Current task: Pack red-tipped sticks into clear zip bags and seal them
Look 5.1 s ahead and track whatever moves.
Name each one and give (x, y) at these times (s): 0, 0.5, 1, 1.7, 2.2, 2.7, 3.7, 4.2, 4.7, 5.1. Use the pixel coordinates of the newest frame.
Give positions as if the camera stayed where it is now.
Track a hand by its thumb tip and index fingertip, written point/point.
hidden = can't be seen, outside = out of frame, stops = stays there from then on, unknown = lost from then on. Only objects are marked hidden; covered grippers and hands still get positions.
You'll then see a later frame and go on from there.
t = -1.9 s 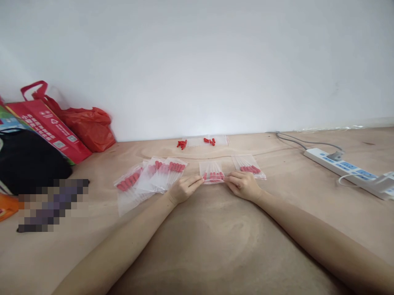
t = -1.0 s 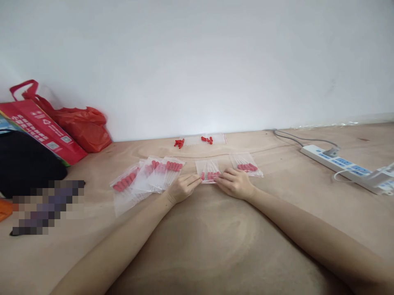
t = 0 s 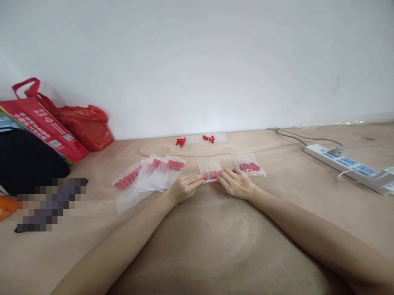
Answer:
clear zip bag of red-tipped sticks: (210, 170) (211, 170) (210, 170) (206, 171) (218, 166) (238, 161) stops
clear zip bag of red-tipped sticks: (174, 170) (174, 170) (174, 170) (174, 170) (174, 170) (171, 172) (195, 159) (203, 174) stops
left hand: (199, 182)/(206, 182) (200, 183)/(205, 182) (201, 181)/(204, 181) (207, 181)/(206, 182) (197, 179)/(189, 177) (176, 162)/(167, 153) (192, 149)/(188, 149) (201, 182)/(206, 175) (197, 187)/(200, 187) (196, 186)/(200, 186)
right hand: (221, 179)/(221, 180) (219, 180)/(226, 180) (229, 176)/(229, 179) (223, 179)/(223, 183) (237, 173)/(228, 169) (260, 171)/(254, 170) (208, 149)/(208, 147) (220, 179)/(214, 178) (225, 183)/(223, 186) (223, 184)/(222, 185)

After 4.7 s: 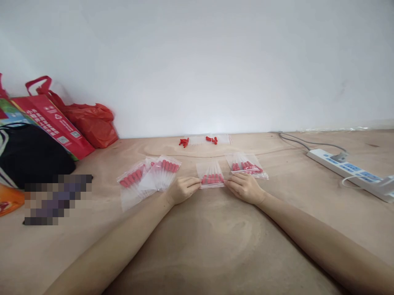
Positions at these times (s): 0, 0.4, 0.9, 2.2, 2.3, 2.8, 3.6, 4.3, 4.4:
clear zip bag of red-tipped sticks: (211, 175) (210, 174) (211, 173) (209, 173) (209, 173) (210, 174) (212, 171) (225, 160) (245, 156)
left hand: (200, 187)/(203, 187) (199, 186)/(203, 186) (198, 183)/(202, 185) (208, 184)/(211, 183) (208, 184)/(212, 183) (211, 187)/(213, 186) (201, 179)/(200, 181) (200, 183)/(200, 173) (195, 180)/(196, 175)
right hand: (228, 184)/(226, 187) (226, 185)/(225, 186) (226, 184)/(225, 187) (221, 182)/(218, 182) (221, 183)/(217, 183) (218, 187)/(216, 185) (225, 181)/(220, 182) (241, 168)/(238, 170) (258, 165)/(257, 166)

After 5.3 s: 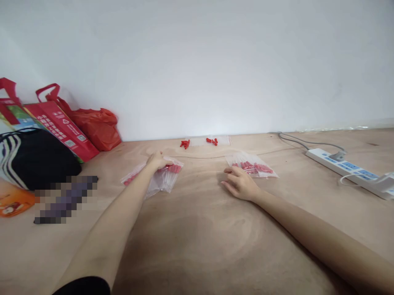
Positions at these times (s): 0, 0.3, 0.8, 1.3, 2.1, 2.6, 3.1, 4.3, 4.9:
clear zip bag of red-tipped sticks: (172, 172) (174, 172) (210, 158) (212, 176) (210, 172) (208, 173) (211, 170) (246, 164) (245, 163)
right hand: (225, 182)/(227, 184) (208, 173)/(208, 170) (215, 162)/(213, 157) (227, 185)/(224, 184) (222, 185)/(221, 187) (220, 186)/(218, 186) (226, 180)/(224, 181) (254, 174)/(249, 165) (242, 180)/(236, 177)

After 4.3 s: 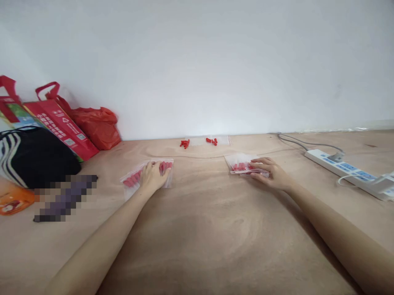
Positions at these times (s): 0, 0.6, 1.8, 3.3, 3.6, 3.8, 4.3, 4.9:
clear zip bag of red-tipped sticks: (163, 173) (163, 170) (208, 174) (207, 172) (211, 171) (211, 171) (211, 178) (251, 165)
left hand: (169, 169)/(162, 163) (172, 161)/(164, 156) (199, 184)/(201, 186) (208, 184)/(210, 183) (200, 179)/(200, 179) (198, 179)/(198, 180) (198, 190)/(198, 187) (165, 184)/(157, 172)
right hand: (253, 174)/(248, 166) (241, 181)/(236, 177) (225, 182)/(223, 185) (217, 183)/(218, 185) (223, 181)/(223, 184) (226, 180)/(226, 183) (222, 184)/(210, 179) (268, 175)/(259, 166)

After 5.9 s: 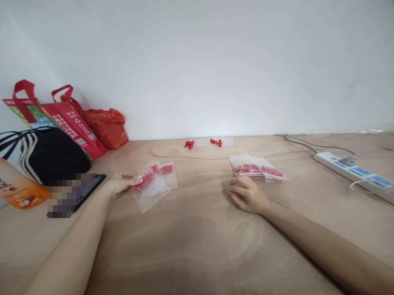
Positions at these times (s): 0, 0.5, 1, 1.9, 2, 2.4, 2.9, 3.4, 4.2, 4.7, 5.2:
clear zip bag of red-tipped sticks: (150, 188) (167, 156) (216, 172) (215, 174) (215, 174) (215, 175) (212, 175) (212, 175) (215, 177) (232, 169) (231, 169)
left hand: (143, 178)/(135, 178) (172, 150)/(169, 151) (210, 178)/(214, 178) (202, 185)/(205, 186) (202, 185)/(205, 186) (208, 186)/(211, 183) (215, 189)/(219, 188) (212, 188)/(215, 186) (204, 195)/(204, 192) (161, 165)/(155, 162) (152, 171)/(143, 169)
right hand: (233, 193)/(227, 192) (224, 178)/(221, 169) (227, 177)/(222, 176) (231, 187)/(229, 188) (232, 186)/(229, 188) (227, 187)/(227, 189) (222, 189)/(220, 191) (223, 187)/(221, 188) (226, 186)/(226, 187) (238, 176)/(237, 173) (227, 189)/(225, 189)

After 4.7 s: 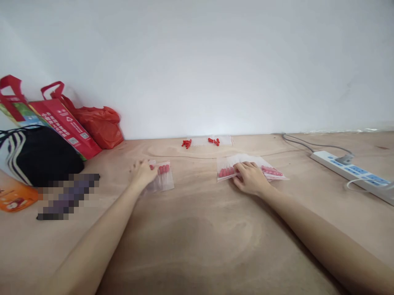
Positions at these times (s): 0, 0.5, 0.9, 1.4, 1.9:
clear zip bag of red-tipped sticks: (147, 182) (145, 181) (145, 169) (198, 164) (200, 180)
left hand: (158, 165)/(151, 162) (148, 172)/(138, 169) (143, 155)/(141, 153) (193, 165)/(195, 165) (193, 190)/(196, 192)
right hand: (236, 176)/(235, 173) (224, 190)/(222, 189) (225, 187)/(222, 187) (214, 171)/(215, 155) (216, 189)/(213, 189)

